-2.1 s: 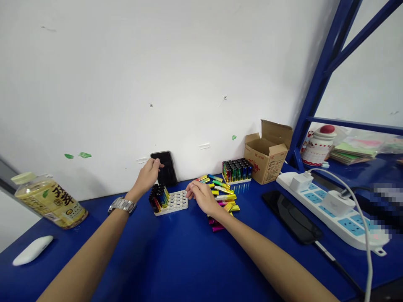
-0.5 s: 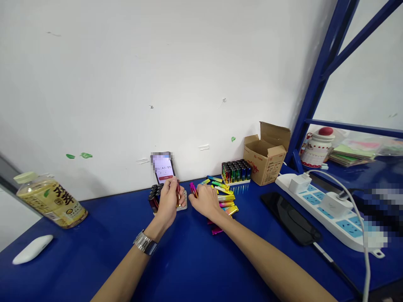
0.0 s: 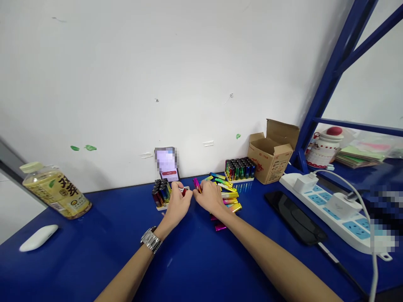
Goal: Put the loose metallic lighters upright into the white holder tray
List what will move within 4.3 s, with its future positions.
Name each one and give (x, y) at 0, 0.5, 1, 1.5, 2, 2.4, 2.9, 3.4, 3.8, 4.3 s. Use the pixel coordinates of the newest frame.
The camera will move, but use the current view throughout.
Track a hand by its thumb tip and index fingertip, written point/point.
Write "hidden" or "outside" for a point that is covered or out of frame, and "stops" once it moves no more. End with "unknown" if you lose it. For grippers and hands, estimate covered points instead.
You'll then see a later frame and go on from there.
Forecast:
red metallic lighter: (183, 189) (182, 190) (166, 199) (166, 198) hidden hidden hidden hidden hidden hidden
pink and gold metallic lighter: (197, 185) (197, 186) (197, 186) (197, 186) (195, 184) (185, 183) (183, 192) (183, 191) (181, 171) (177, 182)
right hand: (196, 189)/(199, 190) (196, 189)/(200, 191) (196, 190)/(200, 193) (196, 190)/(199, 193) (195, 188)/(197, 190) (187, 191)/(190, 194) (195, 185)/(195, 192) stops

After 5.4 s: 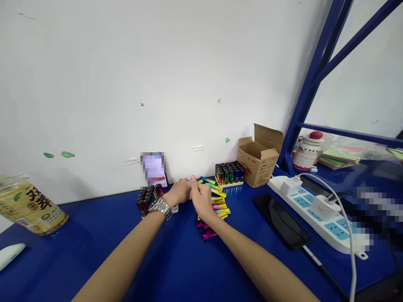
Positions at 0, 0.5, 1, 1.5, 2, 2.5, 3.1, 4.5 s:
blue and gold metallic lighter: hidden hidden (188, 185) (176, 197) (166, 219) (167, 217) (169, 218) (161, 196)
left hand: (191, 192)/(191, 192) (196, 194)/(189, 193) (187, 191)/(191, 186) (180, 199)/(181, 199) (168, 200)/(171, 205) (178, 212)/(169, 222) (179, 209)/(172, 223) (156, 189)/(157, 186)
right hand: (192, 176)/(192, 198) (193, 189)/(188, 207) (215, 177)/(207, 202) (185, 180)/(190, 193) (191, 178)/(186, 184) (188, 191)/(191, 187) (187, 192)/(200, 196) (181, 190)/(195, 201)

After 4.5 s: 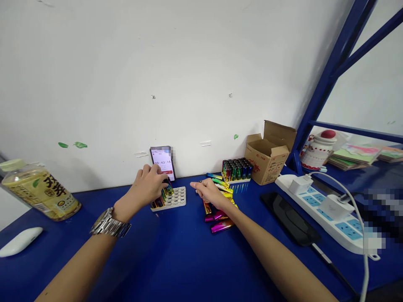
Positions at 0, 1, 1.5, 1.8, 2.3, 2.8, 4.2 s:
gold metallic lighter: (203, 184) (199, 188) (197, 191) (185, 185) (170, 191) (170, 193) hidden
red and gold metallic lighter: (207, 207) (207, 207) (207, 207) (207, 207) (207, 207) (207, 207) (182, 198)
left hand: (165, 182)/(165, 179) (197, 189)/(203, 183) (194, 188)/(197, 190) (180, 179)/(172, 184) (169, 183)/(166, 182) (170, 184)/(165, 189) (189, 196)/(187, 197)
right hand: (190, 183)/(204, 194) (192, 200)/(199, 197) (190, 204)/(195, 200) (188, 205)/(187, 196) (190, 203)/(185, 192) (190, 200)/(186, 192) (201, 186)/(196, 185)

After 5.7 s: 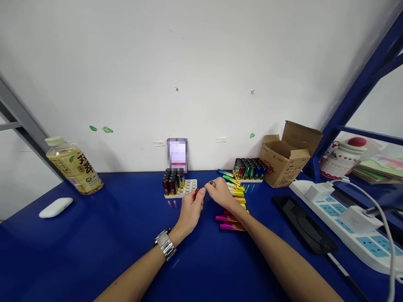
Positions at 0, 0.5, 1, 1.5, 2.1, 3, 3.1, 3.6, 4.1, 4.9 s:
red and gold metallic lighter: (196, 195) (195, 189) (181, 180) (182, 180) hidden hidden hidden hidden hidden hidden
bronze metallic lighter: (212, 185) (213, 184) (211, 185) (208, 190) (203, 189) (184, 186) (184, 186) (185, 187) hidden hidden
left hand: (206, 187)/(200, 202) (201, 187)/(201, 186) (184, 179)/(185, 175) (182, 180)/(184, 173) (196, 186)/(199, 180) (186, 181)/(184, 183) (187, 181)/(186, 184) (186, 179)/(185, 182) (196, 187)/(194, 178) (216, 225)/(214, 217)
right hand: (206, 185)/(215, 190) (203, 182)/(216, 189) (200, 183)/(214, 191) (196, 191)/(212, 194) (200, 193)/(200, 191) (200, 191)/(198, 188) (201, 191)/(198, 188) (201, 191)/(198, 190) (203, 180)/(201, 183) (219, 182)/(219, 177)

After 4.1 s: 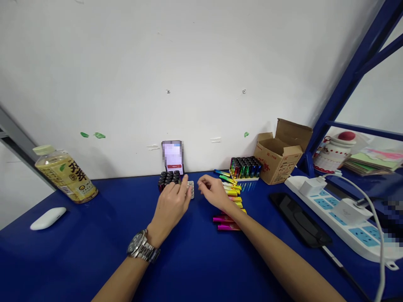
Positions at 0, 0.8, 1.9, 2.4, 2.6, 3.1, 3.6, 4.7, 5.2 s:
pink and gold metallic lighter: hidden (208, 217) (189, 189) (200, 193) (198, 188) (191, 189) (186, 200) (188, 167) (183, 176)
left hand: (192, 189)/(190, 180) (213, 227)/(211, 219) (193, 188)/(195, 195) (201, 188)/(197, 188) (200, 188)/(191, 194) (199, 190)/(199, 192) (185, 188)/(188, 207) (196, 170)/(191, 169) (182, 169)/(181, 170)
right hand: (199, 182)/(197, 185) (215, 182)/(216, 178) (205, 174)/(209, 181) (207, 172)/(214, 183) (207, 173)/(214, 184) (211, 177)/(219, 183) (206, 178)/(216, 186) (203, 177)/(212, 188) (203, 177)/(211, 188)

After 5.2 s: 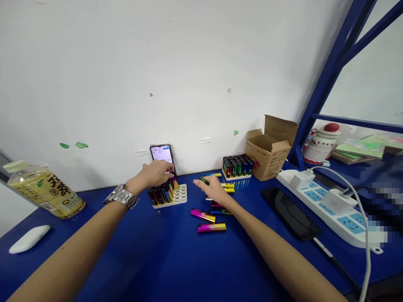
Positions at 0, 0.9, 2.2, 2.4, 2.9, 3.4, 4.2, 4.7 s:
green metallic lighter: (205, 181) (204, 181) (203, 186) (203, 184) (177, 184) stops
left hand: (172, 174)/(172, 174) (174, 172)/(174, 174) (199, 185)/(207, 186) (198, 180)/(201, 186) (181, 177)/(177, 181) (178, 175)/(175, 180) (172, 169)/(169, 175) (153, 192)/(152, 185)
right hand: (194, 180)/(204, 190) (193, 180)/(205, 190) (195, 193)/(201, 193) (196, 195)/(198, 192) (194, 196)/(195, 190) (194, 197)/(195, 193) (194, 197)/(195, 196) (194, 197)/(195, 197)

